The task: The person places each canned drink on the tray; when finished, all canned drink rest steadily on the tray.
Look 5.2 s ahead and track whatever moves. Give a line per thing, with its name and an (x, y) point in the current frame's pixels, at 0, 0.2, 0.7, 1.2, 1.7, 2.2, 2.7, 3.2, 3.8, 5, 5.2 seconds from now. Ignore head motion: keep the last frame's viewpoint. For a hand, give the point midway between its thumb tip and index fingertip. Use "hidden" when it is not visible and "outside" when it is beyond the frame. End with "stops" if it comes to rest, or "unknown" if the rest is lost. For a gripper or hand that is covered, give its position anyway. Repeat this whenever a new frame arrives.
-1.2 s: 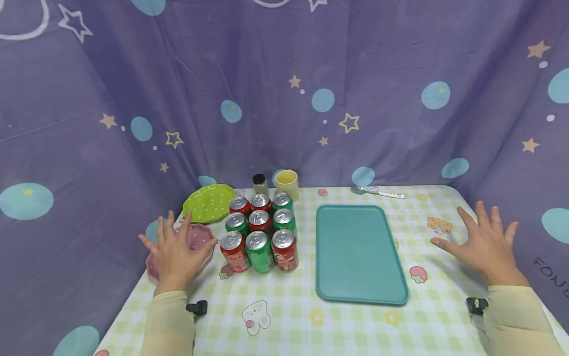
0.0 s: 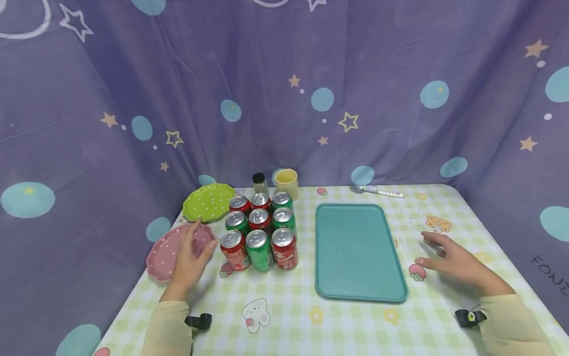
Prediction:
red cola can: (235, 250) (235, 250) (235, 250) (235, 250) (235, 249) (228, 247) (220, 229) (282, 215) (337, 215) (366, 211) (371, 212)
left hand: (202, 231) (205, 233) (219, 239) (228, 244) (230, 245) (220, 242) (210, 228) (274, 211) (332, 209) (362, 205) (367, 205)
right hand: (413, 245) (409, 249) (397, 261) (396, 268) stops

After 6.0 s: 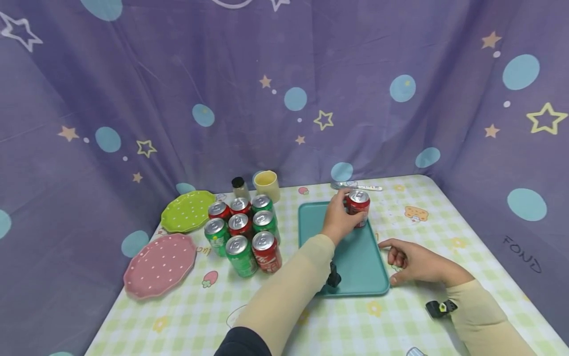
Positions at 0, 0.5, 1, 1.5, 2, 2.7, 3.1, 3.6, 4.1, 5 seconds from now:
green soda can: (241, 256) (241, 256) (241, 256) (241, 256) (241, 256) (241, 256) (236, 257) (237, 257) (233, 255) (243, 220)
left hand: (353, 200) (351, 199) (338, 216) (263, 232) (210, 232) (219, 240) (234, 250) (236, 252) (231, 249) (239, 215)

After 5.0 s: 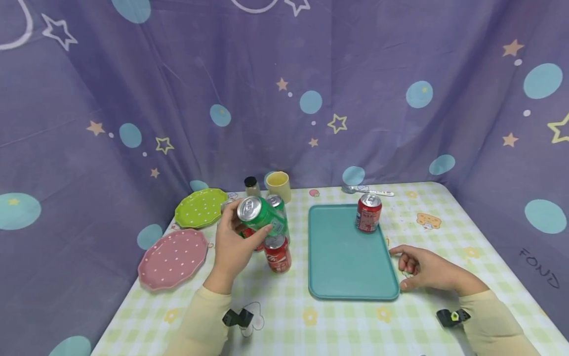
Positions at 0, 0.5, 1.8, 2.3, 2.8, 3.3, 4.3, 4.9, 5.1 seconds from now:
green soda can: (260, 217) (312, 207) (346, 214) stops
red cola can: (277, 254) (277, 254) (277, 254) (277, 254) (277, 254) (277, 254) (276, 251) (275, 245) (282, 238)
left hand: (253, 213) (307, 203) (341, 207) (340, 206) (336, 201) (278, 226) (271, 248) (269, 241) (276, 233)

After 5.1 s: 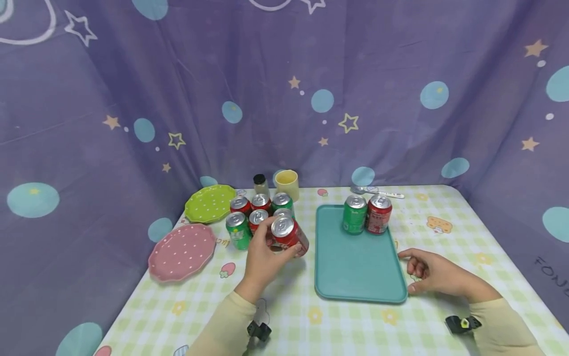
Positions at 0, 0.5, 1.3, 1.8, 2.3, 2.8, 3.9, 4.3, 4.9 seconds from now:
red cola can: (290, 236) (325, 223) (332, 213) stops
left hand: (284, 231) (318, 217) (325, 207) (325, 208) (326, 204) (295, 200) (232, 226) stops

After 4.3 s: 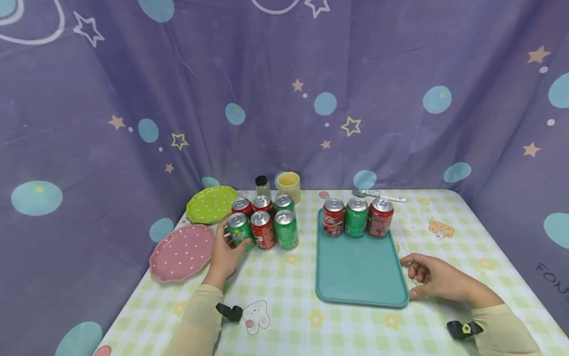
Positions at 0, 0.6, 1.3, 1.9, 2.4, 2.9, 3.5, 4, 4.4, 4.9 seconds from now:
green soda can: (240, 231) (240, 231) (233, 228) (220, 217) (264, 210) (325, 218) (361, 229) (379, 235) (383, 235) (385, 235)
left hand: (234, 228) (234, 228) (225, 226) (212, 216) (256, 208) (317, 213) (356, 224) (373, 230) (377, 230) (378, 229)

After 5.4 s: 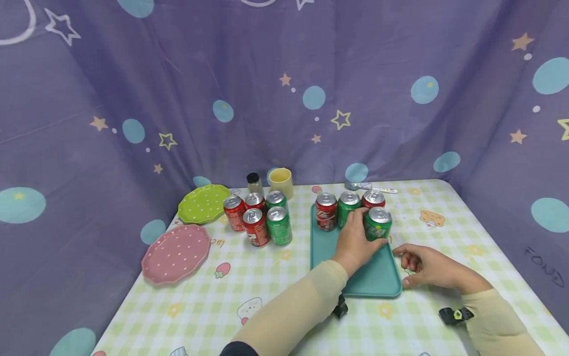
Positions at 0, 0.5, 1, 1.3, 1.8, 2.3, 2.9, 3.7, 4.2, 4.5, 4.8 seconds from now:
red cola can: (256, 227) (256, 227) (256, 227) (255, 228) (255, 228) (250, 223) (270, 213) (342, 231) (350, 229) stops
left hand: (370, 223) (326, 207) (246, 209) (249, 217) (251, 225) (244, 220) (264, 211) (338, 228) (344, 225) stops

